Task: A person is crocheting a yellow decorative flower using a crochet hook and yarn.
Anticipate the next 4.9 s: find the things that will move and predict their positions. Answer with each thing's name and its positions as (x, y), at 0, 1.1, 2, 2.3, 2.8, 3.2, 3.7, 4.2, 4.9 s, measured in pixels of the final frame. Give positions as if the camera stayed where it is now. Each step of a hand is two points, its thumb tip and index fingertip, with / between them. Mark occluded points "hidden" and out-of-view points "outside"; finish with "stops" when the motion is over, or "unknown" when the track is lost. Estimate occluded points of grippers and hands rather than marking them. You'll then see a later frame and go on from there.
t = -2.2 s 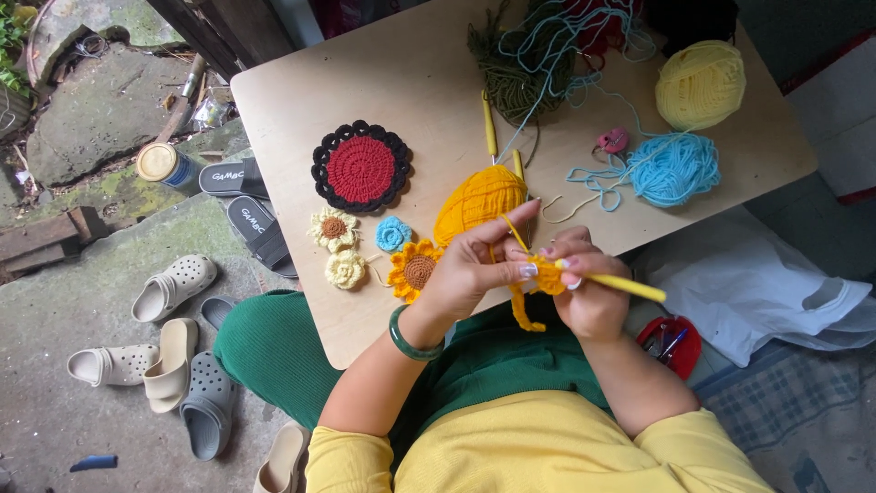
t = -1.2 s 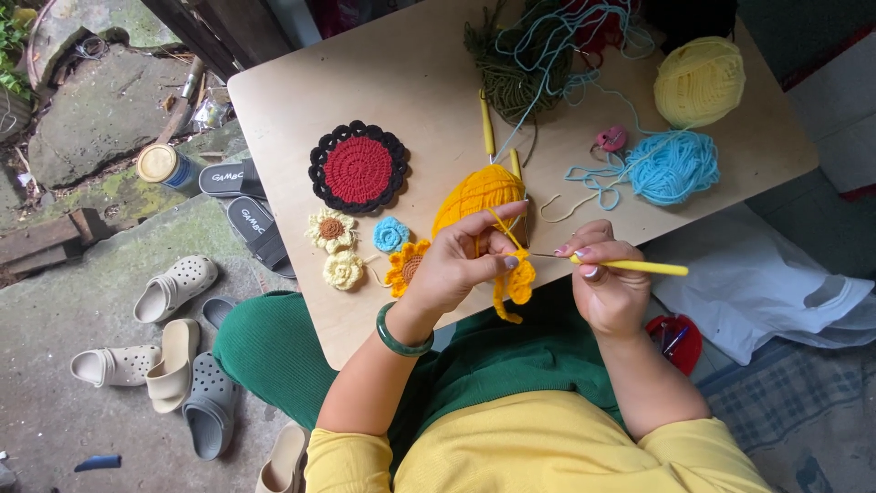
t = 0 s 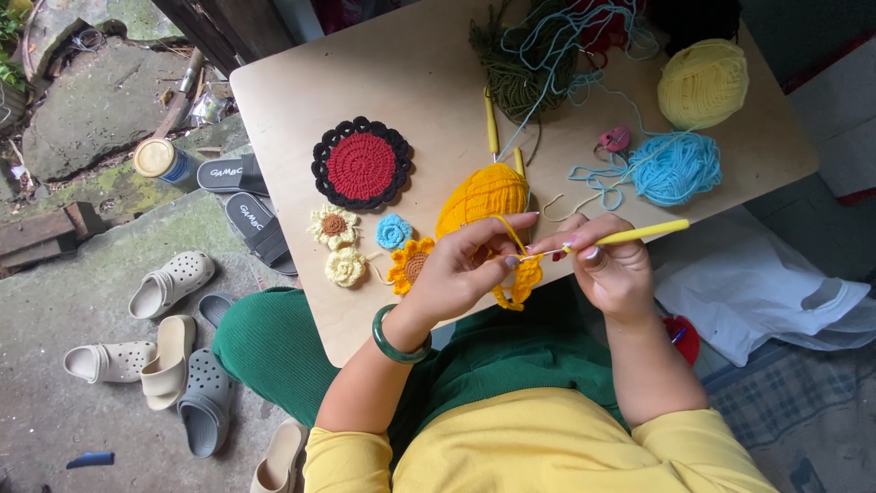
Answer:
yellow-handled crochet hook: (627, 236) (616, 227) (594, 301) (612, 253) (614, 236) (610, 252) (596, 286) (621, 247) (609, 231)
unfinished golden-yellow crochet piece: (523, 278) (525, 268) (529, 271) (522, 271) (521, 286) (520, 278) (524, 274) (505, 273) (540, 267)
left hand: (520, 265)/(537, 228) (518, 255)/(532, 235) (532, 258)/(529, 202) (518, 269)/(523, 206) (518, 275)/(536, 228) (526, 266)/(524, 260) (527, 260)/(528, 206) (513, 264)/(529, 215) (525, 245)/(528, 237)
right hand: (589, 251)/(574, 252) (592, 236)/(578, 236) (544, 266)/(541, 270) (574, 257)/(566, 252) (598, 246)/(582, 244) (583, 253)/(571, 246) (557, 265)/(544, 277) (585, 251)/(579, 247) (563, 234)/(552, 232)

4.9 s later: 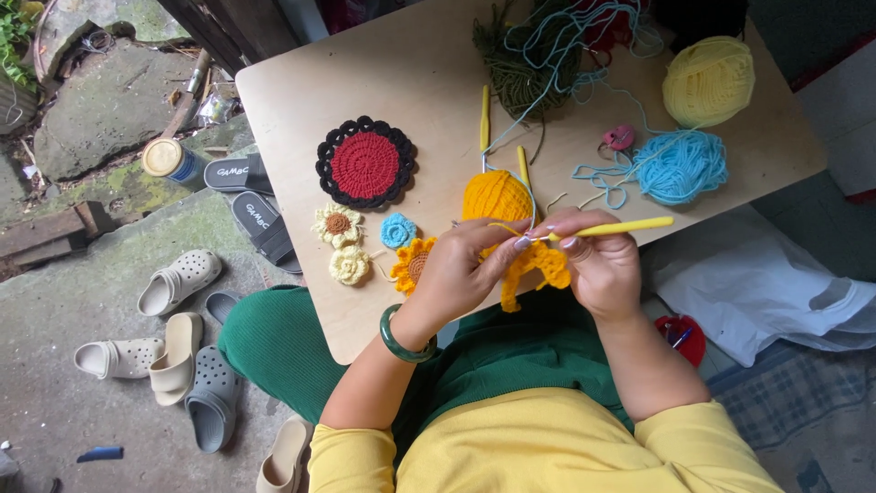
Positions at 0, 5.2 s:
yellow-handled crochet hook: (612, 229) outside
unfinished golden-yellow crochet piece: (542, 264) outside
left hand: (527, 243)/(530, 235) (632, 27)/(633, 5)
right hand: (565, 231)/(555, 230) outside

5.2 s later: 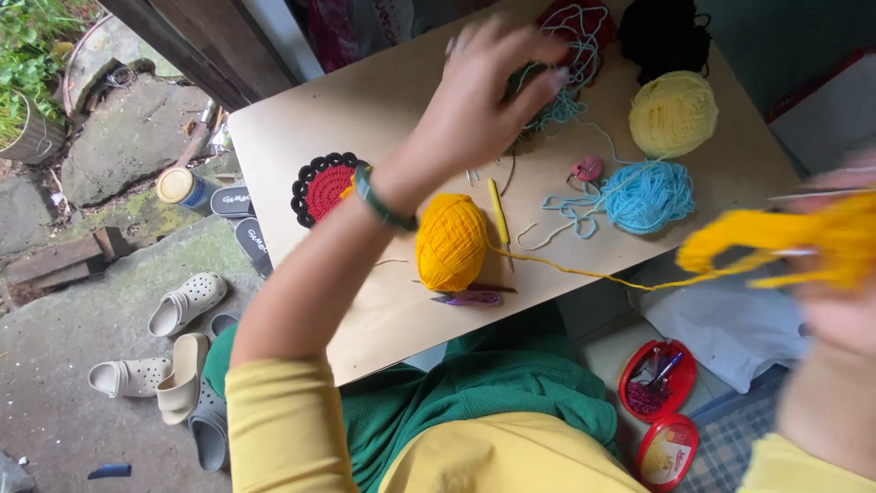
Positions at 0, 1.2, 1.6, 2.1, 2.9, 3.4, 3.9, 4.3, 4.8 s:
yellow-handled crochet hook: (835, 194) (535, 245) (536, 279) (545, 345) (558, 326) (555, 332) (562, 283) (518, 350) (573, 307)
unfinished golden-yellow crochet piece: (808, 240) (477, 302) (468, 308) (492, 296) (453, 295) (469, 309) (457, 310) (469, 297) (465, 319)
left hand: (556, 80)/(558, 58) (401, 289)/(422, 289) (458, 304)/(450, 244) (483, 301)/(475, 254) (449, 300)/(456, 273) (469, 304)/(470, 249) (473, 312)/(479, 276) (482, 299)/(480, 270) (469, 312)/(478, 259)
right hand: (852, 199)/(819, 173) (517, 260)/(506, 255) (497, 281)/(492, 270) (504, 307)/(503, 308) (491, 316)/(487, 313) (498, 317)/(492, 318) (531, 292)/(524, 290) (490, 308)/(486, 315) (529, 312)/(528, 307)

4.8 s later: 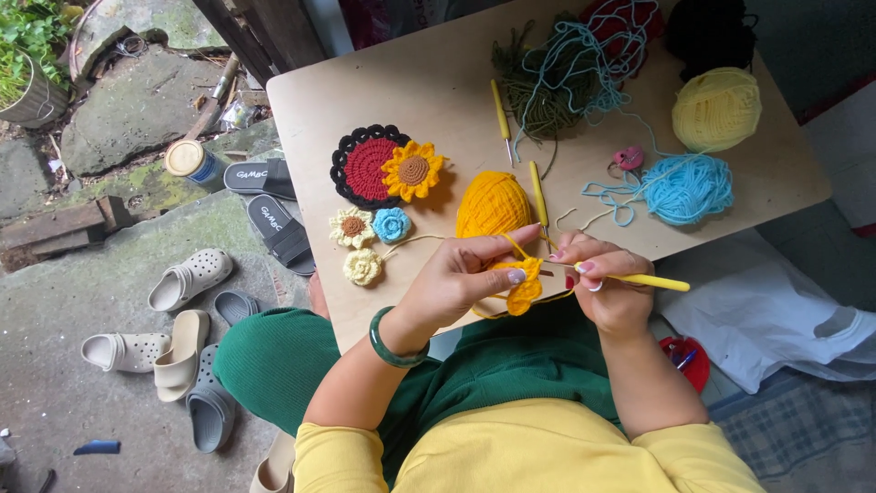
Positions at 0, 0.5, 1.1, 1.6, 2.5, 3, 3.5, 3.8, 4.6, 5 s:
yellow-handled crochet hook: (631, 278) (618, 271) (623, 285) (625, 278) (632, 295) (646, 286) (625, 274) (603, 329) (633, 258) (624, 263)
unfinished golden-yellow crochet piece: (521, 285) (525, 294) (522, 285) (518, 286) (522, 268) (524, 283) (536, 280) (539, 290) (514, 301) (527, 291)
left hand: (528, 278)/(537, 227) (531, 282)/(543, 250) (536, 281)/(535, 229) (533, 284)/(540, 254) (523, 267)/(533, 234) (522, 277)/(538, 231) (546, 276)/(548, 235) (548, 281)/(549, 229) (523, 291)/(555, 245) (534, 277)/(548, 232)
right hand: (585, 282)/(583, 278) (580, 277)/(570, 271) (572, 286)/(576, 280) (585, 280)/(575, 273) (560, 277)/(554, 282) (589, 282)/(575, 287) (586, 275)/(578, 271) (563, 287)/(554, 298) (605, 267)/(591, 264) (593, 264)/(583, 256)

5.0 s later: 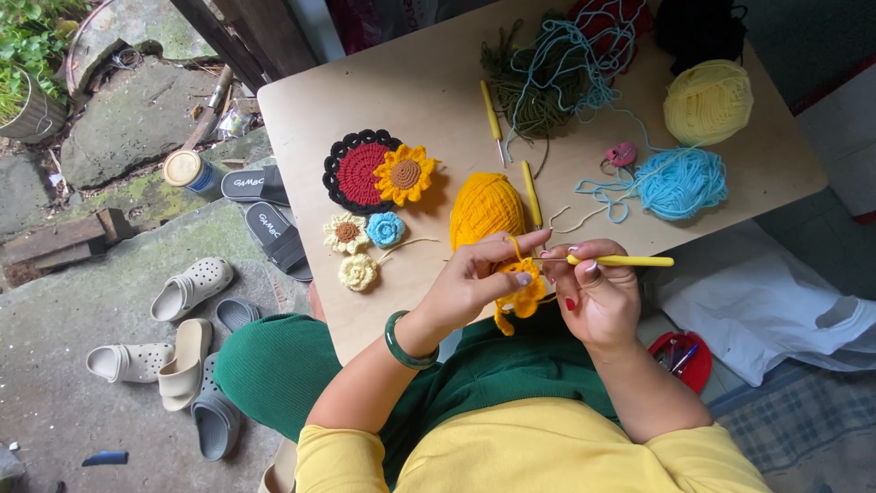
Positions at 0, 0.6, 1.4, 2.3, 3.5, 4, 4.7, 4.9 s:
yellow-handled crochet hook: (617, 260) (612, 316) (605, 320) (591, 326) (575, 323) (633, 274) (611, 319) (611, 326)
unfinished golden-yellow crochet piece: (521, 292) (534, 296) (527, 273) (532, 279) (528, 271) (516, 285) (513, 286) (510, 293)
left hand: (528, 278)/(540, 232) (538, 278)/(533, 220) (543, 275)/(546, 240) (541, 279)/(541, 231) (539, 270)/(537, 221) (520, 281)/(535, 250) (525, 272)/(527, 230) (534, 280)/(532, 246)
right hand: (587, 263)/(577, 255) (560, 292)/(560, 291) (564, 280)/(554, 280) (550, 280)/(541, 289) (540, 278)/(539, 281) (589, 273)/(585, 273) (560, 294)/(552, 294) (558, 301)/(551, 303)

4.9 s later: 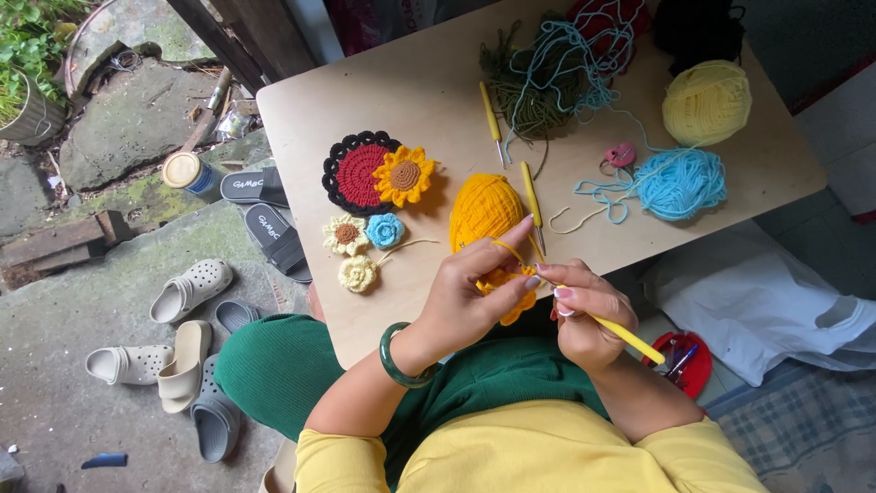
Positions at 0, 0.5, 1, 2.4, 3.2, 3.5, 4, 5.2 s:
yellow-handled crochet hook: (612, 326) (617, 328) (637, 299) (632, 264) (645, 276) (652, 274) (651, 302) (639, 304)
unfinished golden-yellow crochet piece: (511, 293) (533, 311) (508, 285) (523, 292) (520, 288) (525, 284) (522, 283) (509, 277)
left hand: (534, 280)/(532, 246) (547, 307)/(544, 227) (527, 304)/(528, 213) (526, 293)/(530, 273) (515, 278)/(531, 269) (514, 278)/(536, 248) (526, 287)/(538, 254) (520, 280)/(527, 247)
right hand: (559, 301)/(551, 303) (558, 309)/(562, 313) (587, 299)/(590, 304) (591, 273)/(580, 274) (586, 283)/(575, 293) (598, 280)/(588, 285) (587, 287)/(574, 300) (576, 287)/(563, 297)

